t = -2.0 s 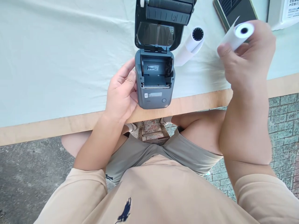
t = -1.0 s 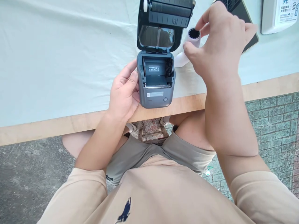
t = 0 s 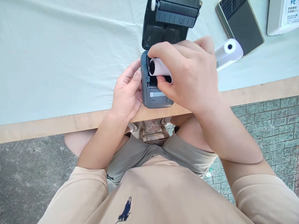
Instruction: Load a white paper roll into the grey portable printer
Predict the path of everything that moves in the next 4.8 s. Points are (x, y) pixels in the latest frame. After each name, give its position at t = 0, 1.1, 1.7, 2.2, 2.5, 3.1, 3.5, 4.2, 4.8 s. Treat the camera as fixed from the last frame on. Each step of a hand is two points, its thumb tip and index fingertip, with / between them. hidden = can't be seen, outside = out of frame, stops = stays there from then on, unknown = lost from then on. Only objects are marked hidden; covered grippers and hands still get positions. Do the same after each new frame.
grey portable printer: (156, 84) (158, 77) (160, 77) (160, 78) (159, 78) (160, 78) (160, 77) (158, 77) (157, 78)
white paper roll with wide black core: (160, 67) (160, 73) (161, 76) (161, 94) (162, 95) (162, 95) (160, 96) (160, 76) (160, 75)
left hand: (140, 68)/(146, 60) (140, 68)/(146, 59) (160, 92)/(150, 60) (158, 93)/(150, 61) (150, 78)/(150, 62) (139, 66)/(146, 60) (139, 66)/(141, 55) (141, 67)/(143, 56) (142, 67)/(142, 57)
right hand: (166, 73)/(153, 64) (165, 94)/(163, 99) (198, 54)/(205, 11) (173, 63)/(173, 53) (166, 74)/(166, 53) (168, 74)/(166, 53) (165, 96)/(166, 48) (170, 61)/(173, 65) (153, 78)/(163, 74)

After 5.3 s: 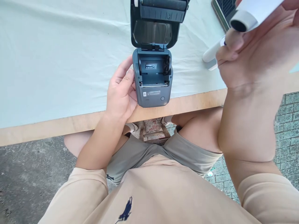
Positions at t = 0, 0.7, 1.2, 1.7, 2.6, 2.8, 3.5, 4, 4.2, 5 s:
white paper roll with wide black core: (168, 60) (186, 42) (192, 37) stops
white paper roll with narrow core: (213, 54) (213, 54) (220, 47) (200, 55) (152, 74) (151, 76) (154, 78) (155, 93) (156, 93) (154, 96)
left hand: (133, 67)/(135, 56) (132, 65)/(136, 56) (132, 66)/(135, 56) (134, 66)/(137, 56) (134, 67)/(137, 57) (132, 67)/(137, 57) (153, 94)/(140, 56) (151, 92)/(141, 59) (142, 80)/(139, 59) (142, 83)/(142, 60)

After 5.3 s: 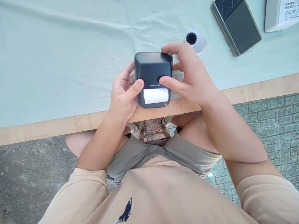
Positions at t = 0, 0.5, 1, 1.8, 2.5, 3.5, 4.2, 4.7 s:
white paper roll with wide black core: (192, 41) (192, 41) (192, 41) (192, 41) (192, 41) (192, 41) (193, 40) (159, 65)
white paper roll with narrow core: (156, 96) (156, 95) (155, 96) (155, 76) (249, 21) hidden hidden hidden
left hand: (145, 80)/(143, 62) (133, 70)/(137, 59) (134, 70)/(136, 60) (136, 70)/(139, 59) (136, 69)/(140, 59) stops
right hand: (158, 81)/(156, 55) (159, 77)/(155, 53) (158, 94)/(157, 53) (159, 77)/(155, 74) (252, 26)/(237, 27) (188, 51)/(197, 26) (183, 56)/(204, 23) (170, 59)/(154, 54)

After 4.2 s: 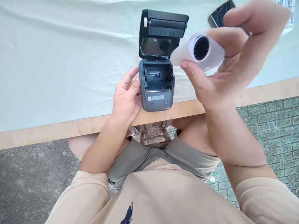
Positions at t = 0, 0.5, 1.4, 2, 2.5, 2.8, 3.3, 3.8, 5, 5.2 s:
white paper roll with wide black core: (194, 51) (162, 72) (157, 79) (157, 83) (158, 86) (159, 100) (158, 101) (159, 100) (159, 81) (159, 82)
left hand: (139, 76)/(142, 66) (138, 75)/(142, 66) (139, 75)/(142, 67) (153, 98)/(145, 66) (155, 97)/(147, 66) (156, 97)/(147, 69) (148, 83)/(145, 67) (137, 74)/(141, 65) (139, 74)/(143, 66) (140, 75)/(143, 66)
right hand: (185, 65)/(204, 37) (173, 67)/(158, 63) (165, 75)/(164, 83) (151, 109)/(158, 104) (183, 54)/(173, 39) (162, 74)/(163, 62) (156, 84)/(158, 60) (159, 79)/(159, 59) (215, 19)/(209, 48) (163, 77)/(163, 78)

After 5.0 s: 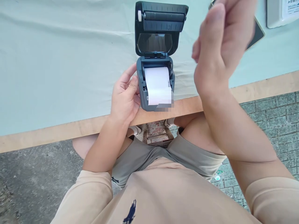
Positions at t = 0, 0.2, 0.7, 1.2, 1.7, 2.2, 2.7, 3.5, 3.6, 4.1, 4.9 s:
white paper roll with wide black core: (157, 79) (156, 79) (156, 81) (234, 32) (188, 49) (181, 53) stops
white paper roll with narrow core: (217, 47) (217, 47) (217, 47) (217, 47) (217, 47) (217, 47) (217, 47) (252, 17) (238, 24) (161, 75) (155, 82)
right hand: (214, 4)/(209, 38) (160, 74)/(161, 75) (161, 83)/(157, 77) (227, 33)/(214, 22) (178, 61)/(185, 50) (194, 55)/(207, 23) (214, 63)/(225, 38) (236, 24)/outside (237, 29)/(248, 11) (161, 76)/(156, 69) (154, 100)/(159, 104)

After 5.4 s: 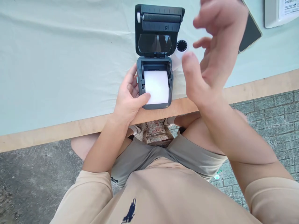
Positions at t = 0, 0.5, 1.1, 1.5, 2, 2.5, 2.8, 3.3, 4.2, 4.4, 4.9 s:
white paper roll with narrow core: (156, 82) (156, 96) (156, 96) (156, 98) (156, 98) (157, 97) (157, 98) (157, 77) (184, 54) (241, 25) (218, 37)
left hand: (152, 94)/(142, 64) (154, 95)/(144, 66) (144, 81)/(140, 65) (144, 82)/(142, 65) (143, 79)/(142, 66) (135, 71)/(136, 63) stops
right hand: (185, 57)/(185, 25) (164, 76)/(157, 77) (157, 77)/(154, 62) (162, 80)/(167, 46) (163, 80)/(158, 58) (162, 89)/(158, 57) (162, 93)/(159, 58) (168, 53)/(172, 62) (190, 62)/(184, 32) (243, 23)/(211, 21) (225, 16)/(210, 34)

